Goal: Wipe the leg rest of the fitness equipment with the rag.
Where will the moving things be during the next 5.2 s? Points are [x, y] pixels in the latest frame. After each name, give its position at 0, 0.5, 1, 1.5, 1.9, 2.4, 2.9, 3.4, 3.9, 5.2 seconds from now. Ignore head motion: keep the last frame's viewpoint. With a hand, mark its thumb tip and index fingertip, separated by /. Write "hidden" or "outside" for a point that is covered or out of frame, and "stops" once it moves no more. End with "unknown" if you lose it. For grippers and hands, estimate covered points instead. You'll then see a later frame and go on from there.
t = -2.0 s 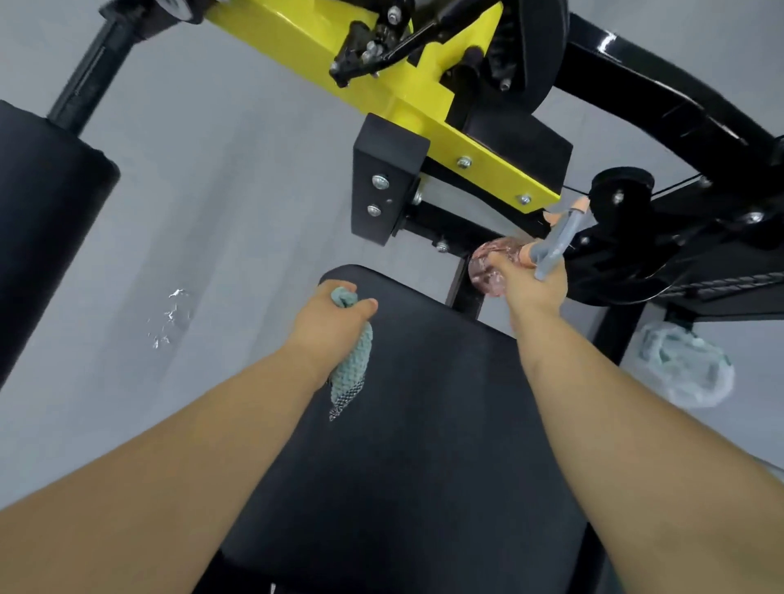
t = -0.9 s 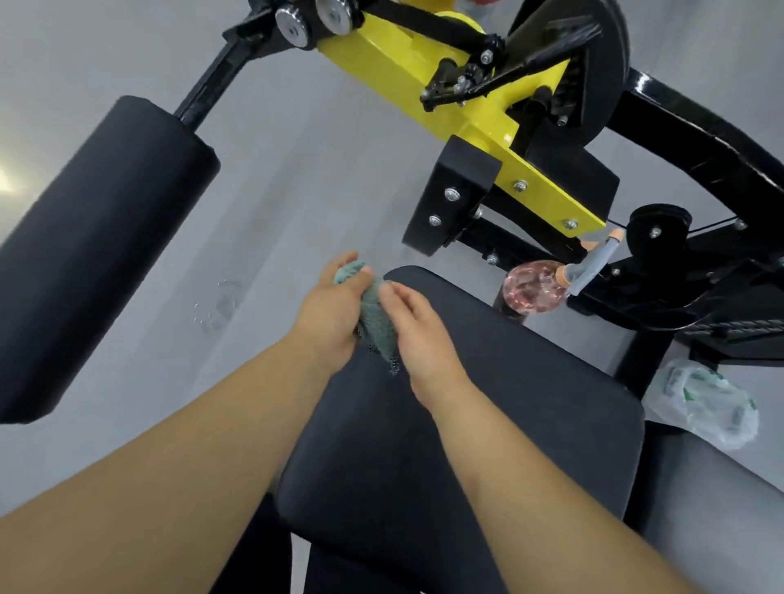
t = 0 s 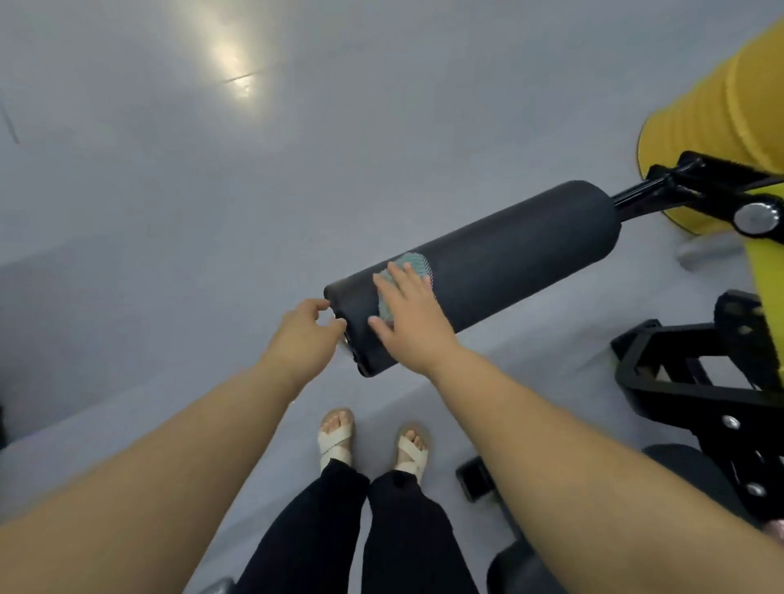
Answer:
teal rag: [403, 279] [448, 255] [487, 250] [508, 242] [525, 234] [532, 230] [491, 244] [432, 278] [482, 244] [505, 248]
black padded leg roller: [475, 274] [475, 274] [480, 268] [477, 269] [459, 277] [448, 280] [453, 279] [469, 273] [477, 267] [481, 264]
left hand: [341, 315]/[328, 297] [351, 297]/[349, 300] [381, 280]/[358, 265] [407, 296]/[385, 265] [470, 286]/[447, 243] [486, 288]/[451, 245] [474, 302]/[465, 258] [418, 315]/[366, 279] [404, 345]/[368, 300] [387, 349]/[363, 333]
right hand: [378, 307]/[382, 272] [425, 276]/[424, 257] [479, 243]/[472, 239] [503, 241]/[494, 233] [523, 240]/[513, 232] [523, 236]/[511, 228] [491, 260]/[478, 246] [397, 272]/[385, 264] [470, 237]/[463, 233] [496, 228]/[490, 236]

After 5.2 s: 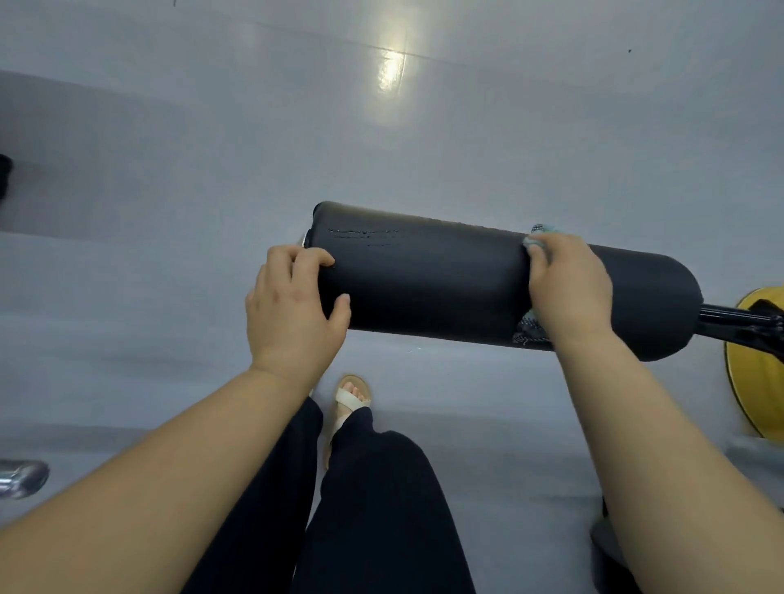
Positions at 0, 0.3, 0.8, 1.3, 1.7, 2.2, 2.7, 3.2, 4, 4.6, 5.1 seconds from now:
teal rag: [539, 272] [382, 243] [439, 236] [515, 265] [464, 242] [577, 262] [665, 274] [645, 291] [548, 277] [471, 266] [342, 226]
black padded leg roller: [502, 282] [508, 287] [505, 285] [502, 284] [496, 287] [485, 288] [482, 288] [489, 288] [494, 284] [501, 286] [506, 290]
left hand: [338, 298]/[323, 263] [340, 297]/[307, 243] [338, 303]/[303, 256] [402, 328]/[401, 278] [430, 318]/[429, 262] [474, 314]/[465, 237] [472, 314]/[462, 236] [457, 318]/[470, 245] [371, 285]/[339, 220] [300, 246]/[307, 229] [316, 268]/[308, 246]
right hand: [542, 239]/[529, 250] [340, 208]/[341, 198] [426, 224]/[423, 219] [511, 238]/[503, 234] [457, 253]/[450, 240] [566, 251]/[556, 247] [656, 257]/[636, 263] [651, 264]/[638, 258] [562, 235]/[550, 242] [465, 275]/[463, 253] [315, 219]/[310, 209]

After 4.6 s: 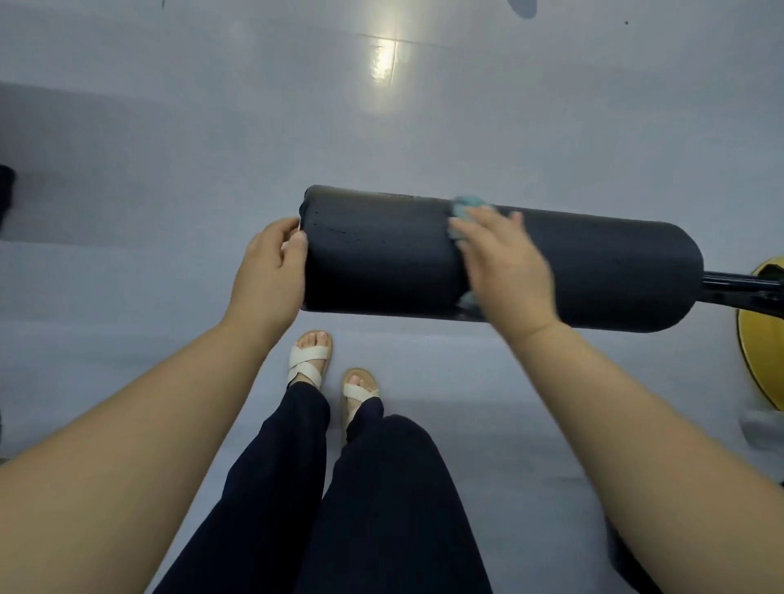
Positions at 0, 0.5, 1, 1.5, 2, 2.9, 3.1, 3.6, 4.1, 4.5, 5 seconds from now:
teal rag: [469, 242] [336, 208] [469, 230] [591, 249] [516, 235] [662, 263] [532, 255] [583, 278] [498, 278] [496, 235] [505, 263]
black padded leg roller: [500, 260] [505, 263] [499, 260] [493, 260] [478, 263] [476, 263] [477, 261] [488, 263] [506, 263] stops
left hand: [295, 230]/[302, 214] [313, 251]/[304, 230] [364, 250]/[344, 191] [455, 284]/[459, 222] [469, 285]/[477, 216] [470, 283]/[478, 217] [472, 284]/[477, 217] [462, 324]/[466, 258] [485, 266]/[486, 256] [470, 195]/[474, 194] [510, 212]/[490, 194]
right hand: [463, 252]/[460, 230] [309, 202]/[303, 193] [543, 205]/[532, 217] [587, 237]/[578, 228] [507, 261]/[497, 242] [668, 241]/[661, 232] [515, 208]/[505, 199] [609, 238]/[585, 232] [543, 234]/[513, 234] [554, 209]/[556, 192] [539, 205]/[498, 228]

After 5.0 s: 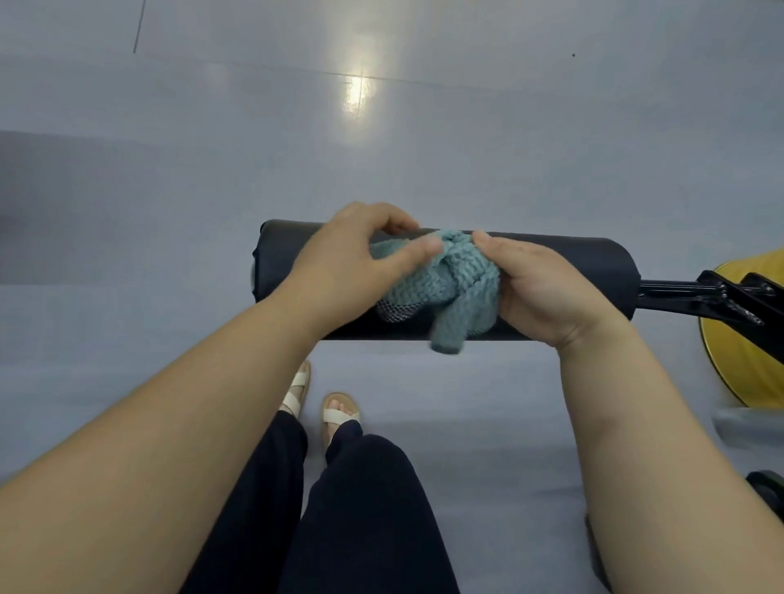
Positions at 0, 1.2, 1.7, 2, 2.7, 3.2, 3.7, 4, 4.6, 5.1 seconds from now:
teal rag: [443, 285] [294, 242] [478, 266] [289, 258] [326, 254] [462, 259] [591, 264] [525, 283] [573, 299] [582, 270]
left hand: [439, 240]/[424, 224] [268, 266]/[269, 232] [265, 300]/[260, 266] [272, 302]/[260, 286] [275, 296]/[259, 289] [403, 325]/[390, 265] [423, 307]/[405, 236] [415, 328]/[403, 249] [381, 310]/[369, 248] [365, 336]/[368, 266]
right hand: [470, 231]/[439, 253] [271, 247]/[271, 229] [462, 242]/[457, 233] [237, 239]/[233, 217] [249, 222]/[260, 204] [576, 234]/[566, 235] [579, 268]/[571, 258] [504, 255]/[496, 245] [566, 242]/[551, 242] [573, 251]/[565, 244]

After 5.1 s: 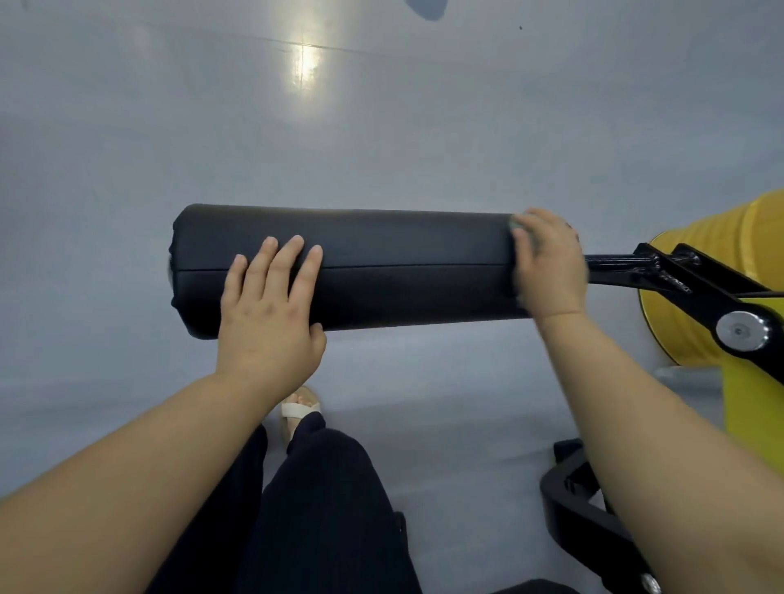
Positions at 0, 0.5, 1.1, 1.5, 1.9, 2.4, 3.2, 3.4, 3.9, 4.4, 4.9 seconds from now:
teal rag: [527, 247] [334, 254] [229, 239] [421, 233] [217, 236] [472, 233] [503, 258] [371, 240] [513, 249] [493, 230] [338, 248]
left hand: [306, 329]/[304, 253] [295, 369]/[300, 296] [197, 281]/[167, 235] [217, 310]/[174, 278] [208, 302]/[176, 276] [270, 323]/[242, 275] [354, 290]/[341, 226] [340, 305]/[336, 241] [338, 316]/[337, 274] [308, 277]/[295, 239] [289, 325]/[293, 278]
right hand: [517, 228]/[510, 222] [315, 252]/[310, 217] [188, 229]/[187, 208] [409, 235]/[403, 217] [145, 211]/[144, 184] [455, 209]/[455, 200] [488, 228]/[483, 221] [357, 246]/[348, 233] [495, 212]/[492, 206] [475, 211]/[470, 201] [326, 259]/[319, 236]

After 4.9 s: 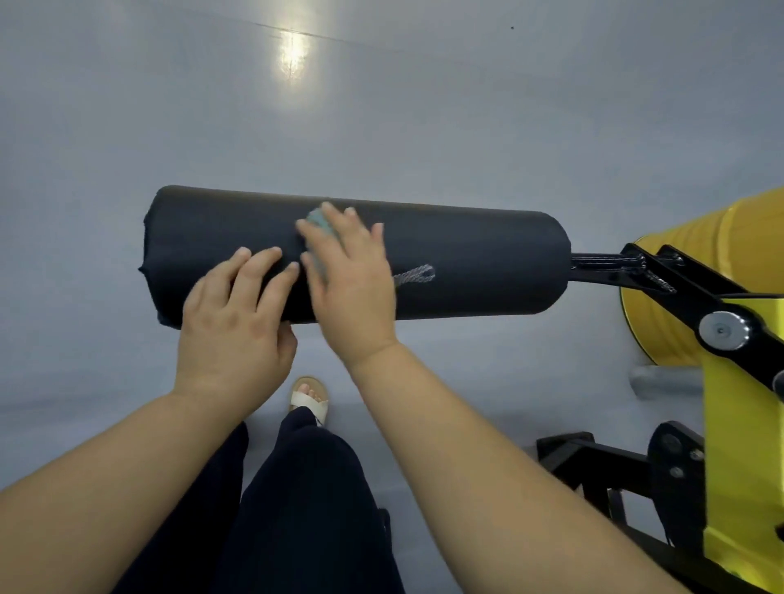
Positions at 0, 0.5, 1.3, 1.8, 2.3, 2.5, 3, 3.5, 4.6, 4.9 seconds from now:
teal rag: [328, 238] [335, 233] [389, 232] [541, 246] [423, 236] [532, 244] [217, 220] [520, 244] [242, 232] [149, 228]
black padded leg roller: [358, 258] [375, 257] [363, 256] [353, 260] [359, 262] [360, 261] [372, 259] [363, 258] [388, 257] [368, 255]
left hand: [275, 317]/[280, 267] [151, 264]/[129, 238] [263, 292]/[251, 236] [330, 267]/[318, 206] [298, 343]/[311, 271] [296, 367]/[308, 291] [254, 383]/[245, 330] [296, 393]/[293, 330] [132, 206]/[127, 183] [159, 172]/[181, 194]
right hand: [315, 248]/[308, 225] [313, 222]/[310, 207] [373, 218]/[374, 200] [531, 249]/[533, 230] [426, 252]/[414, 230] [533, 225]/[531, 207] [216, 245]/[198, 213] [512, 251]/[523, 224] [258, 237]/[273, 205] [260, 239]/[276, 201]

